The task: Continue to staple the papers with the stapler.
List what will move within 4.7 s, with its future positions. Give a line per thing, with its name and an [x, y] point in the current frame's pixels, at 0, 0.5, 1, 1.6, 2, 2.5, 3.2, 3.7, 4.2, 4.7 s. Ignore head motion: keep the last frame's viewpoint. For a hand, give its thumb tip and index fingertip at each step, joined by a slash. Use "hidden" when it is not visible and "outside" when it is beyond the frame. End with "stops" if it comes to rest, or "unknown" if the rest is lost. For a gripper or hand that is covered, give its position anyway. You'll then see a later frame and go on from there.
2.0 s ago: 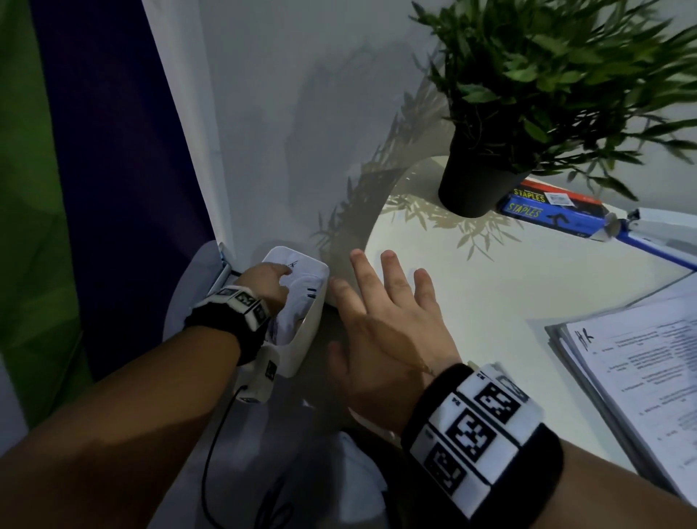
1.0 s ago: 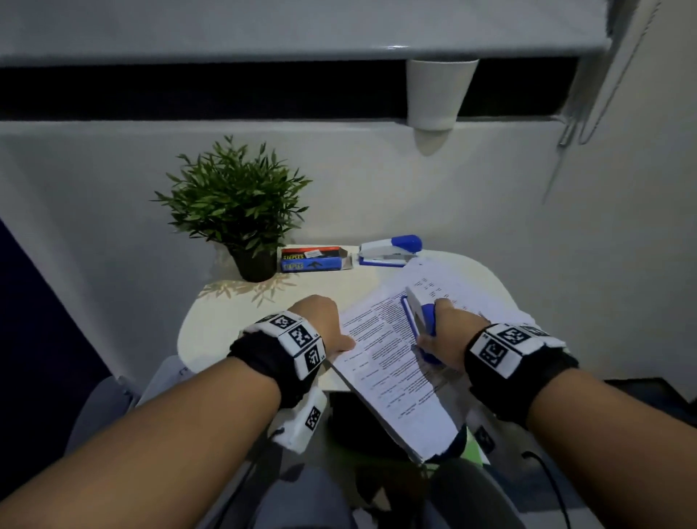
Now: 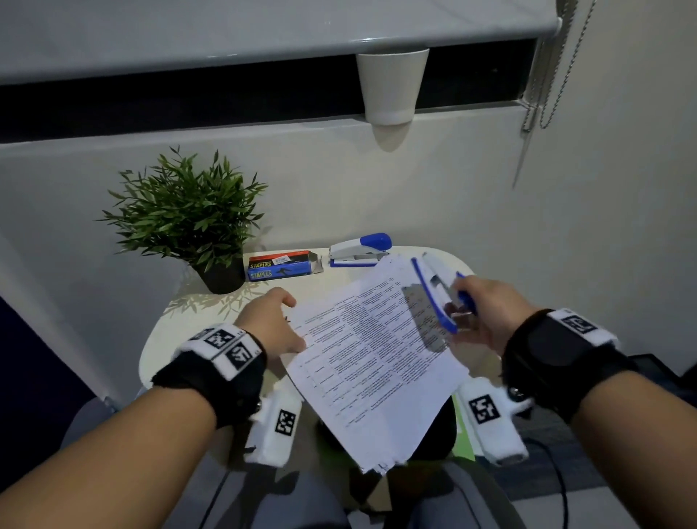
blue and white stapler: [441, 292] [458, 289] [470, 293] [413, 259] [423, 246] [454, 288] [442, 280] [455, 236] [406, 246] [431, 230]
printed papers marked HR: [372, 365] [364, 384] [370, 394] [379, 394] [380, 391] [374, 381] [368, 380] [376, 378] [384, 381] [386, 383]
left hand: [304, 344]/[294, 304] [288, 320]/[293, 318] [282, 328]/[293, 313] [291, 326]/[299, 316] [288, 327]/[295, 317] [273, 318]/[279, 310] [354, 290]/[350, 295] [322, 297]/[332, 301] [329, 292]/[337, 297] [329, 295]/[338, 299]
right hand: [446, 287]/[444, 297] [484, 263]/[455, 279] [463, 304]/[441, 285] [401, 232]/[392, 243] [429, 199]/[414, 236] [435, 258]/[436, 275] [418, 258]/[424, 270] [449, 208]/[453, 217] [400, 207]/[402, 234] [442, 188]/[424, 211]

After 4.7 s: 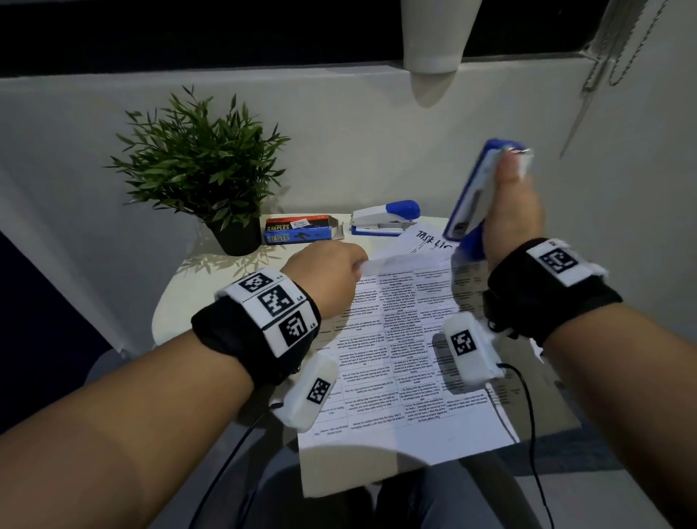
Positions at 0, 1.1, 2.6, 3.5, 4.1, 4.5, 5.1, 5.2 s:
blue and white stapler: [482, 196] [517, 296] [390, 208] [458, 311] [464, 311] [454, 257] [423, 181] [400, 177]
printed papers marked HR: [408, 360] [400, 330] [418, 352] [383, 309] [386, 311] [379, 311] [383, 316] [389, 316]
left hand: [354, 264]/[362, 268] [353, 342]/[364, 346] [364, 251]/[369, 247] [342, 349]/[345, 358] [335, 329]/[360, 314] [339, 326]/[363, 313] [354, 247]/[344, 236] [365, 247]/[352, 236]
right hand: [500, 146]/[470, 175] [493, 280]/[499, 283] [392, 151]/[398, 193] [469, 244]/[445, 272] [491, 251]/[455, 270] [488, 205]/[448, 223] [425, 130]/[432, 141] [402, 126]/[408, 141]

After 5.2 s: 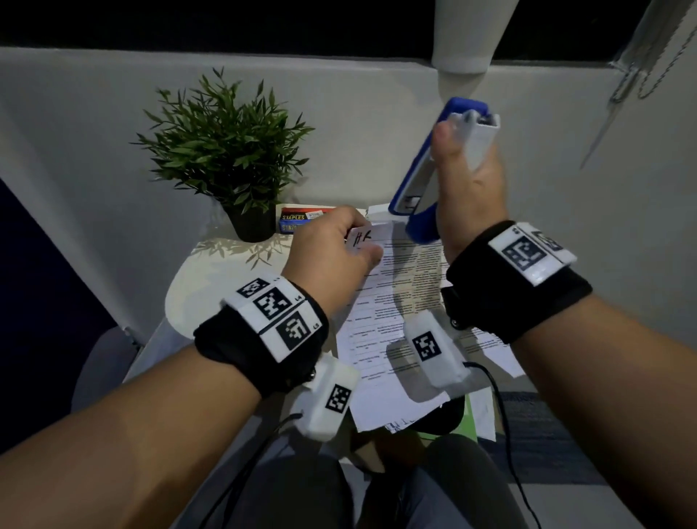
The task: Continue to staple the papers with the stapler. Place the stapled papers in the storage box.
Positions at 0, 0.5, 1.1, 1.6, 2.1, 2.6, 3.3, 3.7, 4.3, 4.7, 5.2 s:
blue and white stapler: [438, 169] [416, 191] [423, 203] [456, 298] [452, 303] [481, 287] [452, 313] [436, 322] stops
printed papers marked HR: [403, 311] [413, 322] [417, 334] [382, 349] [380, 356] [366, 321] [255, 284] [146, 299] outside [117, 343] [146, 349]
left hand: [384, 241]/[372, 229] [417, 264]/[399, 224] [390, 269]/[389, 232] [345, 312]/[366, 309] [323, 357]/[340, 364] [285, 297]/[302, 288] [178, 264]/[178, 249] [46, 278]/[42, 261] outside [67, 326]/[76, 323] [105, 346]/[116, 340]
right hand: [436, 121]/[437, 137] [416, 129]/[413, 176] [419, 150]/[414, 179] [439, 234]/[428, 268] [445, 243]/[438, 275] [460, 251]/[459, 264] [447, 292]/[476, 297] [298, 248]/[336, 239] [164, 320]/[184, 295] [151, 329]/[180, 297] [144, 331]/[183, 301]

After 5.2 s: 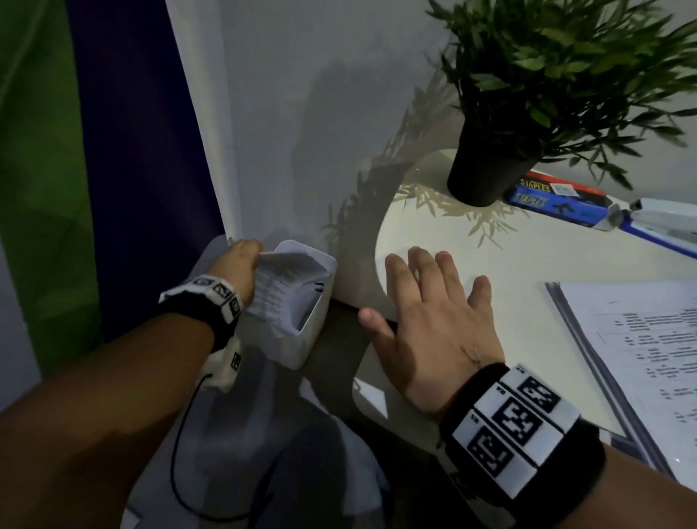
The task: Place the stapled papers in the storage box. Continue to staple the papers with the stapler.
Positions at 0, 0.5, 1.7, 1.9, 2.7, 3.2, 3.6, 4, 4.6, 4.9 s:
printed papers marked HR: [285, 286] [306, 285] hidden hidden hidden hidden hidden hidden hidden hidden
printed papers marked TASK LIST: [648, 354] [648, 354] [648, 354] [648, 354] [648, 354] [648, 354] [648, 354] [647, 389] [694, 400] outside
left hand: [248, 270]/[258, 266] [289, 275]/[284, 259] [643, 262]/[625, 232] [652, 343]/[605, 306] [614, 367]/[578, 301] [619, 375]/[588, 298] [624, 378]/[607, 290] outside/[636, 285] [685, 316]/[695, 304] [692, 399]/[682, 379]
right hand: [364, 300]/[389, 264] [362, 311]/[394, 277] outside outside outside outside outside outside outside outside

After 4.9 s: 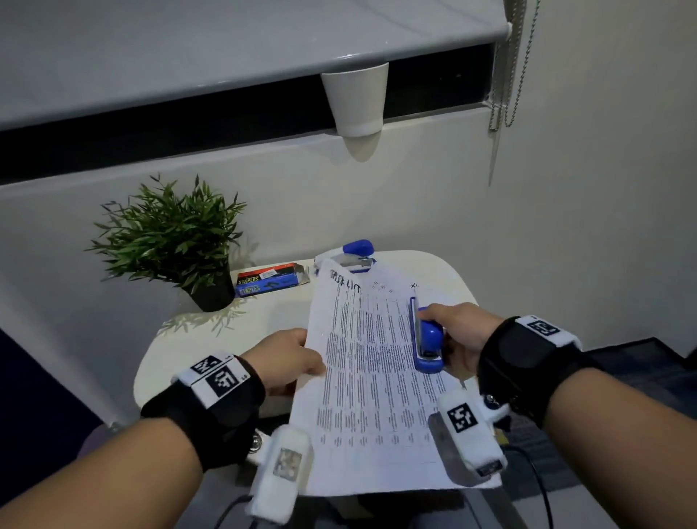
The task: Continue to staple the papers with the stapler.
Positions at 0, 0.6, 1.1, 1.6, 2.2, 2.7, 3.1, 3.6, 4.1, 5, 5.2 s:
blue and white stapler: [427, 335] [445, 265] [390, 228] [371, 236] [397, 234] [396, 243] [419, 234] [410, 332] [432, 314] stops
printed papers marked TASK LIST: [376, 376] [387, 392] [389, 394] [389, 397] [382, 394] [376, 397] [376, 407] [378, 427] [385, 428] stops
left hand: [321, 364]/[325, 355] [326, 317]/[331, 306] [332, 323]/[341, 307] [336, 330]/[341, 310] [331, 324]/[344, 306] [322, 326]/[335, 312] [305, 339]/[313, 320] [328, 364]/[318, 300] [350, 386]/[344, 335] stops
right hand: [418, 318]/[427, 327] [433, 262]/[418, 262] [374, 205]/[379, 214] [353, 195]/[353, 235] [392, 190]/[380, 220] [408, 202]/[374, 258] [422, 192]/[404, 226] [386, 302]/[399, 317] [385, 292]/[412, 285] [359, 337]/[369, 322] [353, 335]/[354, 337]

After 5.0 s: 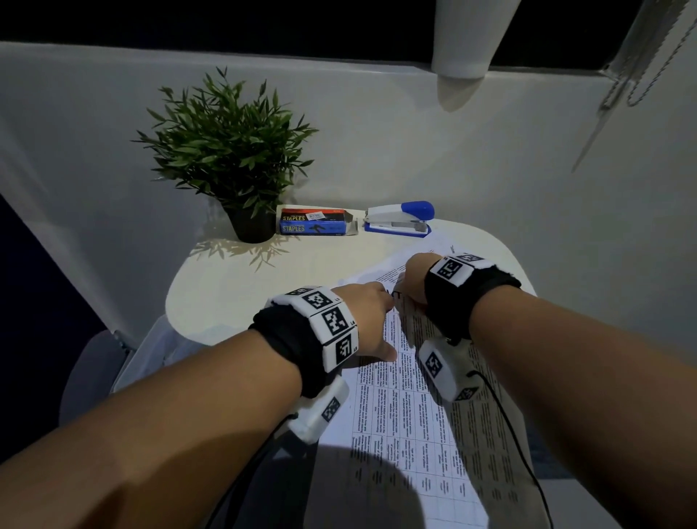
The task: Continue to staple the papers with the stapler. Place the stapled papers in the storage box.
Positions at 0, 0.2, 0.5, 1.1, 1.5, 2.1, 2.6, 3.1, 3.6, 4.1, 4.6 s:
blue and white stapler: [486, 296] [486, 296] [486, 296] [486, 296] [486, 296] [486, 296] [486, 296] [486, 296] [474, 297] [500, 283] [514, 293]
printed papers marked TASK LIST: [414, 404] [416, 403] [432, 334] [432, 334] [432, 334] [432, 334] [432, 334] [432, 334] [416, 388] [419, 380] [407, 397]
left hand: [400, 354]/[389, 306] [399, 352]/[390, 301] [364, 275]/[365, 266] [221, 282]/[225, 289] [111, 335]/[110, 346] [145, 351]/[151, 343] [132, 290]/[131, 286] [387, 300]/[381, 261] [380, 304]/[376, 276] [372, 296]/[373, 293] [363, 299]/[371, 305]
right hand: [399, 303]/[414, 290] [405, 301]/[408, 303] [371, 300]/[376, 303] [229, 300]/[239, 302] [190, 320]/[199, 303] [189, 324]/[198, 303] [195, 324]/[203, 302] [465, 286]/[468, 266] [483, 317]/[482, 286] [507, 292]/[514, 275] [417, 308]/[399, 298]

